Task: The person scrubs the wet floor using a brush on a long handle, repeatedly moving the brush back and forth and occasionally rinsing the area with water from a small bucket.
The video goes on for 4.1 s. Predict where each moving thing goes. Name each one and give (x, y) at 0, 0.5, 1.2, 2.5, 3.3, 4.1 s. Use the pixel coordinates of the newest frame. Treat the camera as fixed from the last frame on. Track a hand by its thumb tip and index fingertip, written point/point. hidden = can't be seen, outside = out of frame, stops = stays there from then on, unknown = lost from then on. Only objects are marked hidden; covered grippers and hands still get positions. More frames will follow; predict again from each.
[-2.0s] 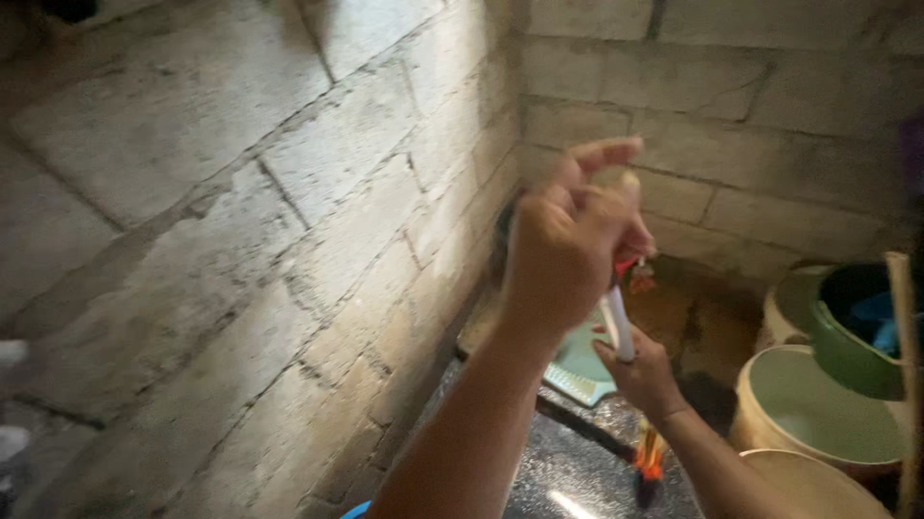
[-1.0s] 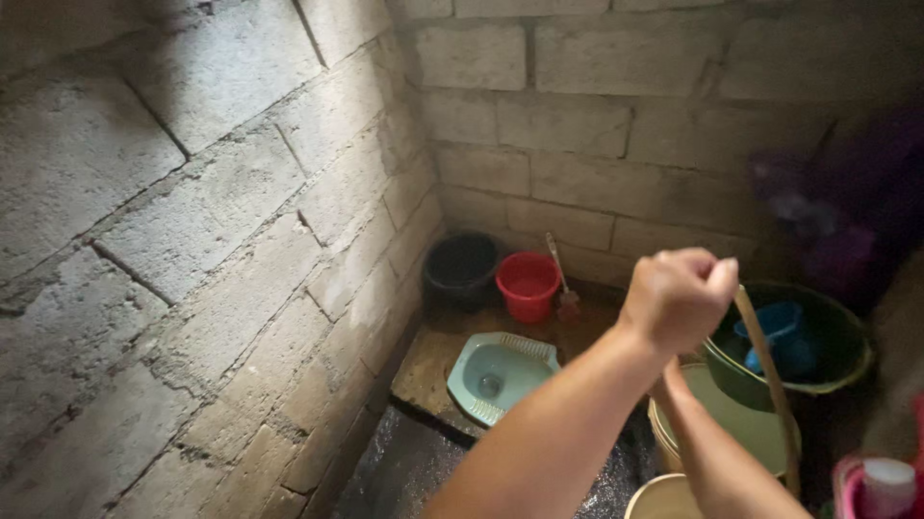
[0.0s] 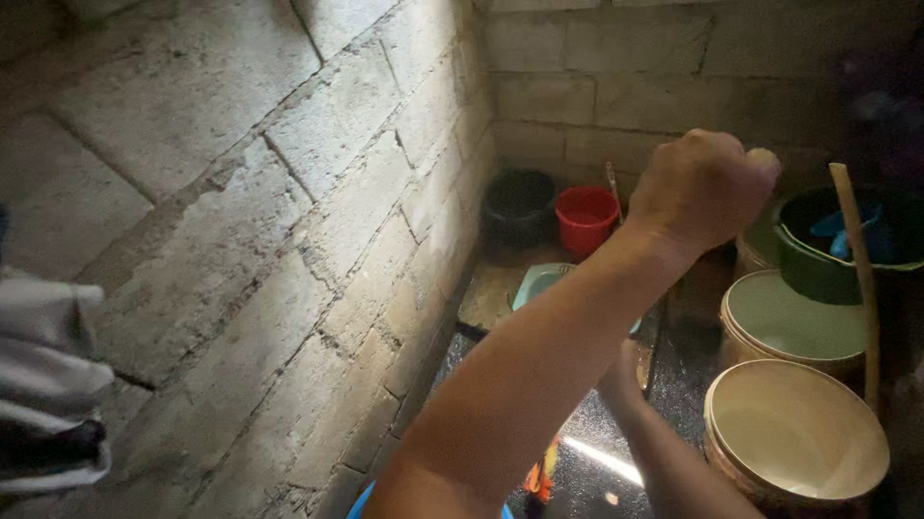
long-handled scrub brush with orange head: (585, 396) (650, 351) (579, 383) (567, 323) (588, 244) (632, 208)
left hand: (759, 157)/(737, 176) (665, 185)/(661, 197) (734, 182)/(706, 181) (738, 107)/(718, 122) (691, 51)/(669, 95) (683, 45)/(666, 84)
right hand: (596, 327)/(581, 346) (625, 346)/(629, 357) (562, 343)/(562, 343) (560, 291)/(557, 290) (542, 245)/(540, 248) (583, 233)/(575, 213)

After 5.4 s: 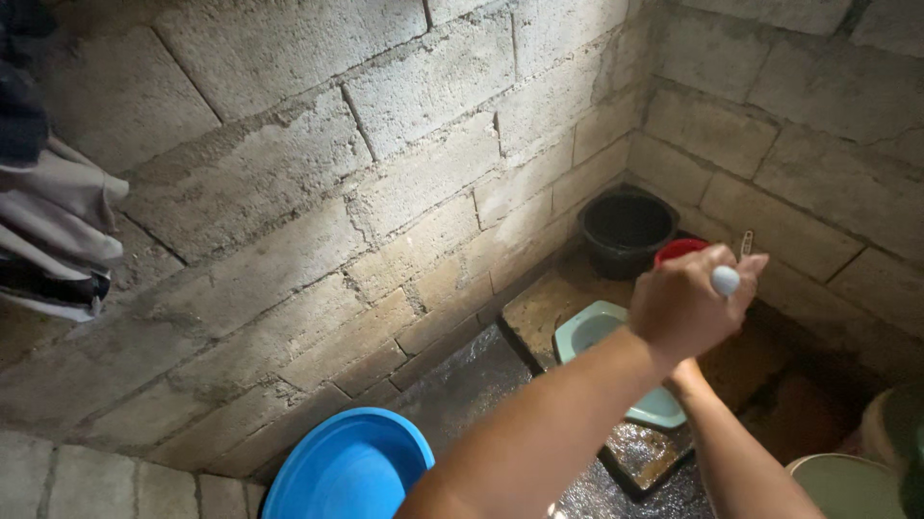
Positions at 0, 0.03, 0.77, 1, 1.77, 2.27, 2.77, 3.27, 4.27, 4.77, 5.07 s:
long-handled scrub brush with orange head: (693, 339) (691, 336) (720, 328) (716, 314) (704, 334) (715, 333) (727, 358) (696, 371) (780, 314) (836, 430) (856, 447)
left hand: (764, 263)/(731, 283) (761, 259)/(728, 279) (830, 268)/(796, 266) (825, 200)/(812, 204) unknown
right hand: (638, 317)/(634, 315) (638, 316)/(633, 315) (668, 304)/(663, 303) (688, 317)/(692, 323) (679, 322)/(678, 334) (677, 333)/(682, 339) (657, 329)/(657, 337) (656, 323)/(656, 319) (693, 306)/(699, 286) (818, 357)/(824, 350) (819, 404)/(821, 401)

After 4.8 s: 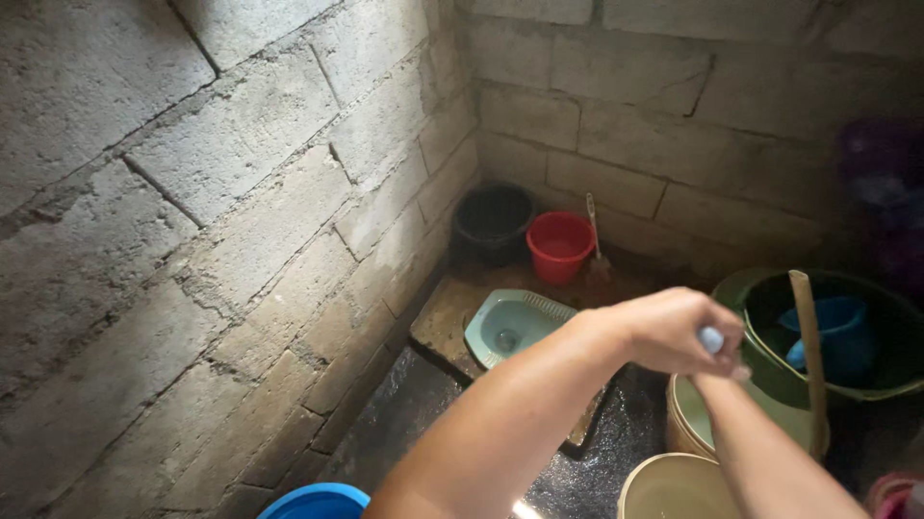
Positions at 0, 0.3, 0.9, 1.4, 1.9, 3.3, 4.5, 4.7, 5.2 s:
long-handled scrub brush with orange head: (693, 353) (711, 361) (685, 503) outside outside outside (382, 516) outside outside
left hand: (746, 380)/(715, 363) (794, 399)/(766, 376) outside outside outside (329, 518)/(334, 505) (222, 492)/(254, 498) (179, 478)/(207, 499) outside
right hand: (668, 292)/(671, 285) (683, 331)/(683, 327) (662, 458)/(670, 455) outside outside outside (425, 491)/(425, 464) (373, 494)/(385, 475) (316, 487)/(327, 466)

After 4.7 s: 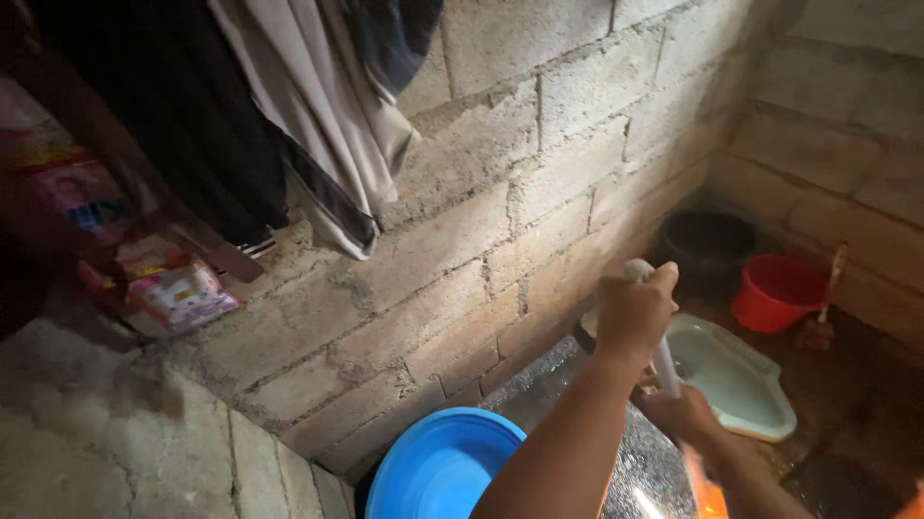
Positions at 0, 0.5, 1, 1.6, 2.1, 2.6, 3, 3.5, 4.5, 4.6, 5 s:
long-handled scrub brush with orange head: (668, 382) (652, 363) (709, 406) (661, 364) (731, 408) (734, 336) (737, 348) (677, 326) (649, 318) (639, 317) (596, 304)
left hand: (671, 264)/(666, 293) (851, 292)/(821, 299) (735, 262)/(716, 279) (869, 309)/(836, 309) (773, 257)/(756, 277) (861, 284)/(832, 292) (821, 218)/(803, 229) (721, 202)/(708, 221) (669, 201)/(652, 222) (676, 199)/(658, 222) (689, 195)/(659, 211)
right hand: (638, 394)/(641, 387) (614, 360)/(613, 352) (681, 423)/(683, 413) (629, 352)/(629, 347) (694, 430)/(693, 427) (641, 370)/(639, 357) (702, 368)/(694, 358) (647, 346)/(640, 347) (621, 348)/(614, 344) (603, 341)/(596, 334) (561, 318)/(557, 316)

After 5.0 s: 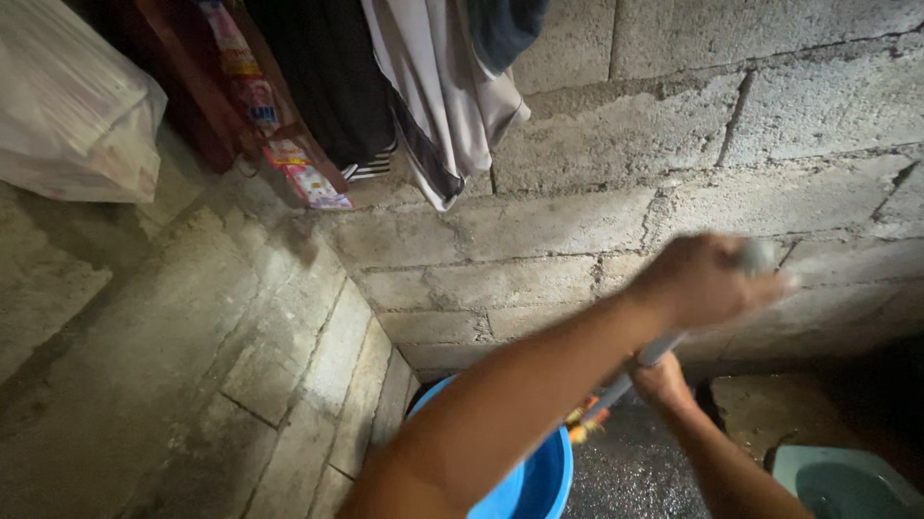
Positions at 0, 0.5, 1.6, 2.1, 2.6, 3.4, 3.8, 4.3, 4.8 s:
long-handled scrub brush with orange head: (650, 356) (687, 398) (622, 357) (622, 337) (616, 359) (646, 358) (628, 351) (653, 358) (632, 348)
left hand: (795, 287)/(753, 290) (724, 261)/(697, 272) (657, 332)/(624, 335) (716, 292)/(683, 285) (693, 352)/(657, 343) (686, 339)/(654, 336) (763, 342)/(730, 330) (684, 329)/(652, 332) (762, 319)/(742, 305)
right hand: (627, 354)/(626, 350) (666, 399)/(662, 392) (605, 347)/(610, 341) (603, 332)/(605, 325) (599, 351)/(601, 357) (628, 358)/(632, 353) (605, 347)/(609, 340) (637, 352)/(636, 348) (614, 337)/(618, 332)

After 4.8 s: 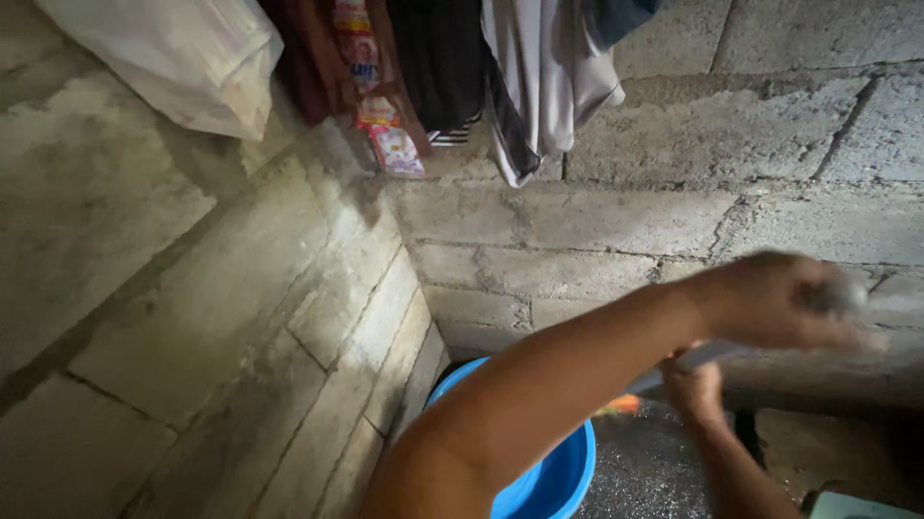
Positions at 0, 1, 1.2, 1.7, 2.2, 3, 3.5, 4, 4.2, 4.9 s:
long-handled scrub brush with orange head: (686, 360) (665, 377) (632, 449) outside outside outside outside outside outside outside
left hand: (860, 352)/(834, 334) (792, 315)/(734, 329) (622, 348)/(609, 376) outside (548, 515)/(542, 518) outside outside outside outside outside
right hand: (661, 348)/(665, 344) (639, 359)/(644, 369) (619, 435)/(620, 421) (525, 515)/(522, 504) outside outside outside outside outside outside

